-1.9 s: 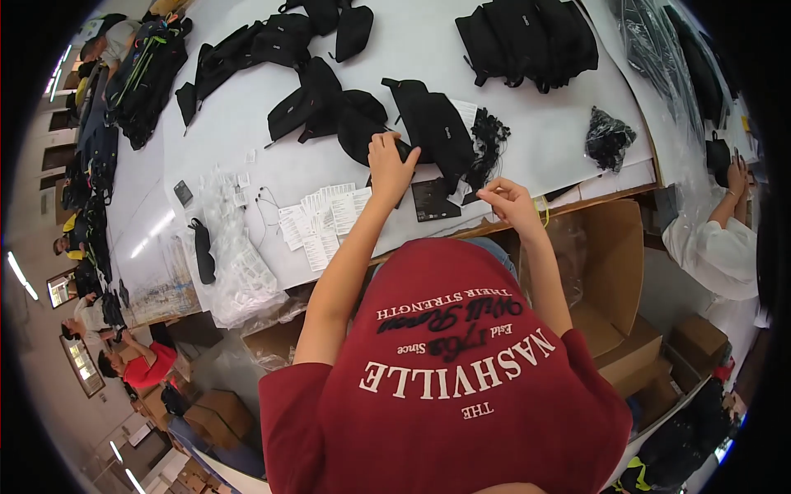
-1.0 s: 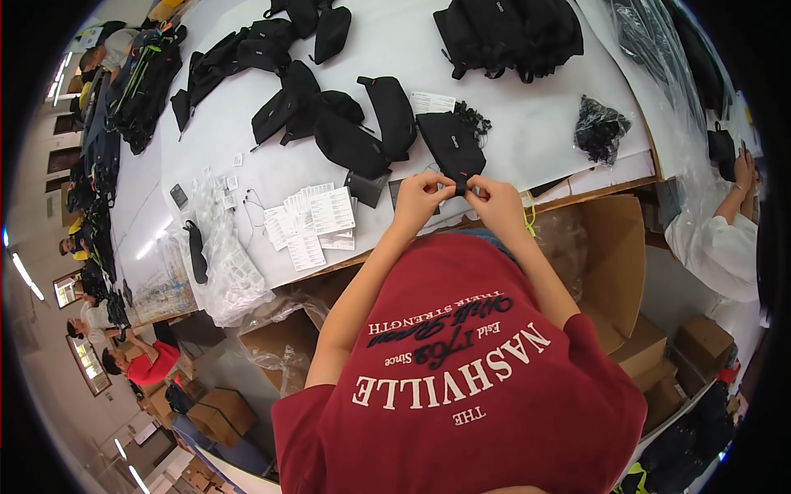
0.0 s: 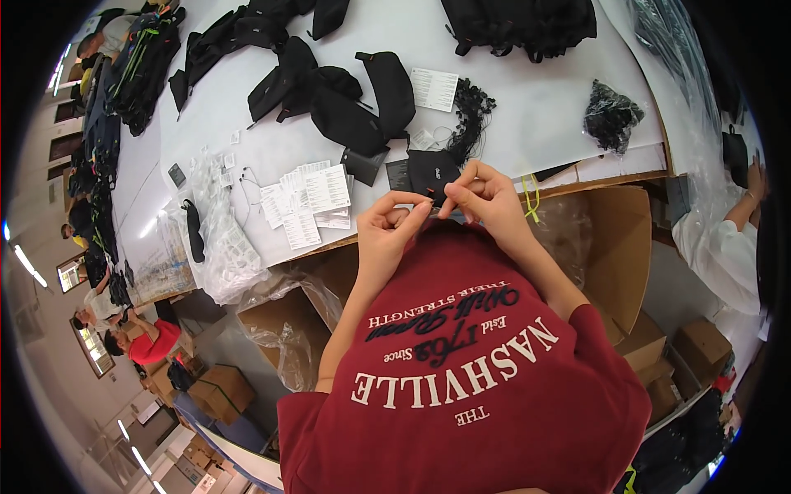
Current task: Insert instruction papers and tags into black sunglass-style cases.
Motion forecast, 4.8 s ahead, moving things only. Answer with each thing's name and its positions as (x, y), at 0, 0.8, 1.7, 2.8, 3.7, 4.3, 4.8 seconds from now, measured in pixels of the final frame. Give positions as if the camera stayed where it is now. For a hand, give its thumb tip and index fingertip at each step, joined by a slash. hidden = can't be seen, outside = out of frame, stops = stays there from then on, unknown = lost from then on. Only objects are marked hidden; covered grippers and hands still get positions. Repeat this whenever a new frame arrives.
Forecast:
black zippered case: (433, 174) (434, 171) (432, 185) (420, 200) (404, 193) (398, 168) (377, 169)
black and white hang tag: (445, 215) (449, 212) hidden hidden hidden hidden (457, 197)
small white desiccant packet: hidden hidden hidden hidden (428, 170) (406, 169) (389, 168)
left hand: (424, 206)/(425, 203) (432, 200)/(430, 199) (438, 201)/(437, 174) (404, 215)/(412, 205) (418, 230)/(414, 216) (407, 212)/(399, 198) (387, 207)/(378, 198)
right hand: (449, 190)/(452, 190) (443, 185)/(452, 198) (456, 183)/(463, 176) (450, 183)/(447, 182) (426, 186)/(428, 162) (456, 191)/(442, 160) (464, 210)/(432, 191)

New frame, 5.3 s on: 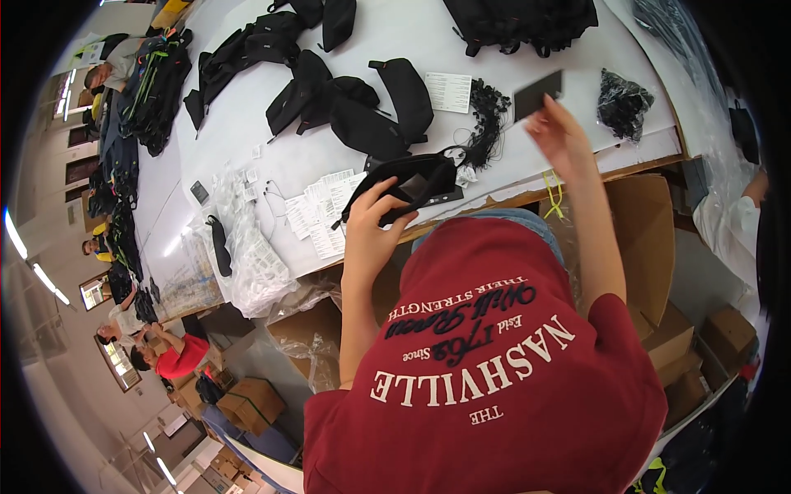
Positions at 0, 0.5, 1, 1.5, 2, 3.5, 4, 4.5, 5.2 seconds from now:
black zippered case: (403, 184) (432, 195) (445, 193) (414, 157) (426, 170) (375, 167) (382, 164) (379, 168) (389, 171)
black and white hang tag: (538, 94) (483, 100) (475, 164) hidden hidden hidden hidden hidden hidden
small white desiccant packet: (413, 186) (442, 202) (464, 200) hidden hidden hidden hidden hidden hidden
left hand: (412, 217)/(403, 208) (437, 230)/(430, 218) (449, 224)/(443, 212) (411, 173)/(368, 155) (425, 173)/(419, 147) (348, 152)/(370, 147) (367, 161)/(367, 140) (348, 154)/(366, 145) (359, 151)/(380, 144)
right hand: (533, 109)/(522, 110) (493, 95)/(499, 112) (464, 178)/(479, 172) (462, 194)/(474, 182) (430, 105)/(422, 89) (452, 238)/(451, 229) (466, 172)/(464, 177) (465, 248)/(462, 231) (461, 243)/(459, 236)

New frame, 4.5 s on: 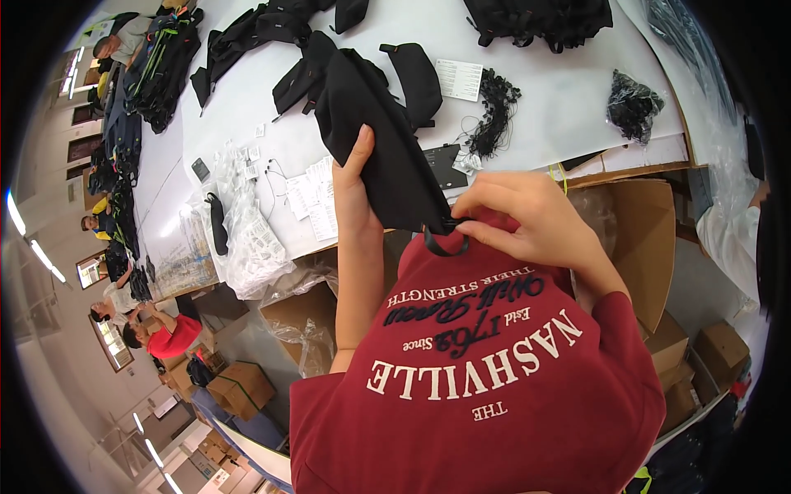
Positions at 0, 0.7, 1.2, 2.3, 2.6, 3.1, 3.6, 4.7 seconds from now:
black zippered case: (386, 146) (397, 149) (397, 129) (491, 36) outside outside outside outside
left hand: (356, 127)/(375, 119) (367, 125)/(389, 121) (361, 125)/(381, 112) (371, 148)/(371, 129) (360, 164)/(350, 153) (370, 192)/(330, 178) (344, 186)/(327, 187) (351, 184)/(347, 168)
right hand: (471, 230)/(469, 212) (467, 224)/(466, 216) (468, 197)/(447, 145) (526, 41)/(527, 26) outside outside (463, 135)/(465, 133) (460, 117)/(467, 117)

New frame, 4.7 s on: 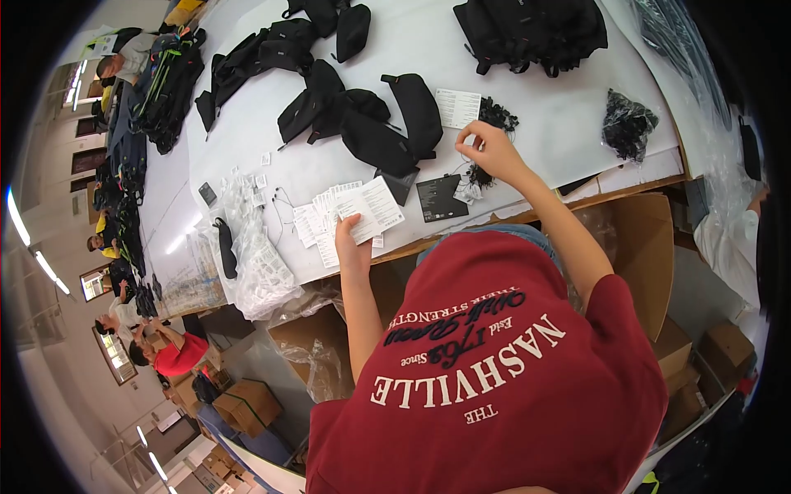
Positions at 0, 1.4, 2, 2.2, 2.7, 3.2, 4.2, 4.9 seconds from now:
black zippered case: (376, 143) (376, 143) (376, 143) (376, 143) (375, 143) (409, 179) (412, 186) (414, 189)
black and white hang tag: (370, 209) (410, 215) (443, 237) (441, 190) (473, 182) (448, 187) stops
black tag string: (468, 149) (430, 189) (435, 202) (438, 173) (477, 186) (443, 213) (435, 215) (444, 214)
left hand: (356, 215)/(352, 198) (423, 210)/(419, 194) (429, 200)/(431, 201) (423, 163)/(421, 159) (420, 164)/(418, 152) (433, 216)/(430, 212) (428, 218)/(428, 212) (435, 222)/(435, 220)
right hand: (459, 148)/(466, 147) (437, 198)/(437, 183) (441, 209)/(444, 209) (453, 189)/(459, 194) (480, 188)/(483, 190) (450, 217)/(451, 211) (443, 220)/(440, 218) (454, 203)/(455, 201)

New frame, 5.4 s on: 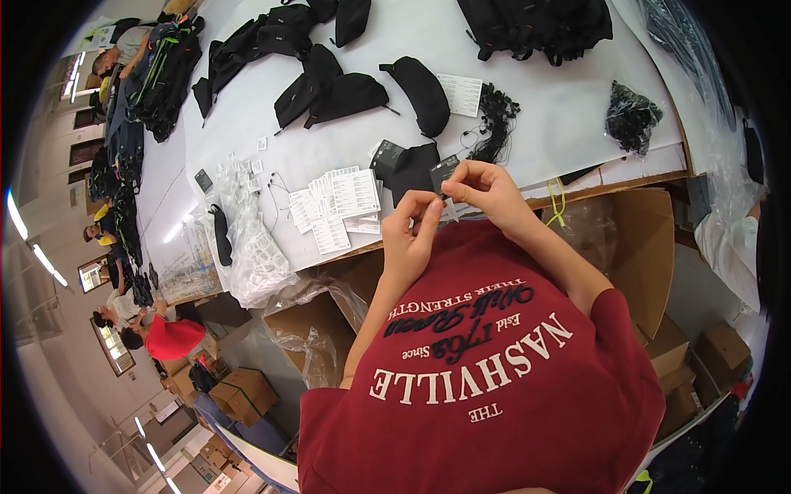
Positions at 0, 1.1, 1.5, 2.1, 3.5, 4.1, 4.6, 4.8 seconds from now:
black zippered case: (413, 173) (444, 183) (467, 189) (466, 183) (447, 212) (450, 219) stops
black and white hang tag: (445, 174) (488, 139) (517, 147) (510, 145) hidden (522, 190) stops
black tag string: (444, 196) (493, 174) hidden hidden hidden hidden hidden hidden
left hand: (437, 203)/(436, 204) (426, 184)/(434, 170) (447, 201)/(440, 191) (453, 201)/(447, 191) (449, 241)/(458, 231) (447, 246)/(455, 234) stops
right hand: (445, 190)/(451, 193) (500, 165)/(506, 173) (525, 154)/(531, 164) (539, 154)/(547, 154) (480, 218)/(483, 209) (480, 233)/(480, 226) stops

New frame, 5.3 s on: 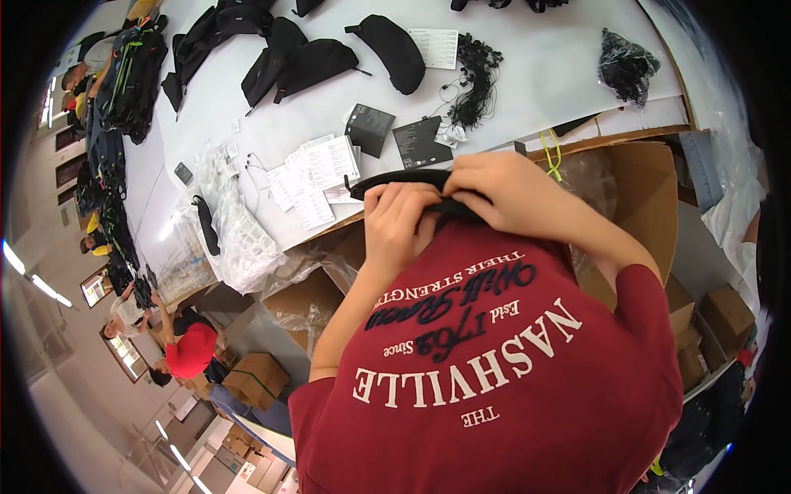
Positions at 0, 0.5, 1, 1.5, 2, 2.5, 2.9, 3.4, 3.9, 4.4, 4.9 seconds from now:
black zippered case: (426, 191) (432, 181) (428, 181) (424, 182) (415, 179) (405, 177) (412, 171) (424, 167) (461, 152) (490, 155) (516, 137)
black and white hang tag: hidden hidden hidden hidden hidden (495, 114) (517, 74) (486, 82) hidden hidden hidden
left hand: (433, 210)/(433, 201) (426, 202)/(426, 187) (420, 202)/(434, 186) (430, 203)/(443, 183) (418, 203)/(427, 189) (408, 188)/(400, 179) (411, 192)/(402, 184) (428, 193)/(422, 184) (456, 176)/(457, 165) (441, 127)/(430, 128) (443, 151)/(427, 138)
right hand: (462, 202)/(453, 189) (498, 162)/(492, 151) (485, 194)/(481, 181) (474, 174)/(470, 159) (491, 176)/(485, 166) (503, 125)/(506, 123) (530, 60)/(516, 66) (491, 66)/(492, 95) (459, 159)/(477, 147) (528, 164)/(528, 155) (547, 155)/(550, 146)

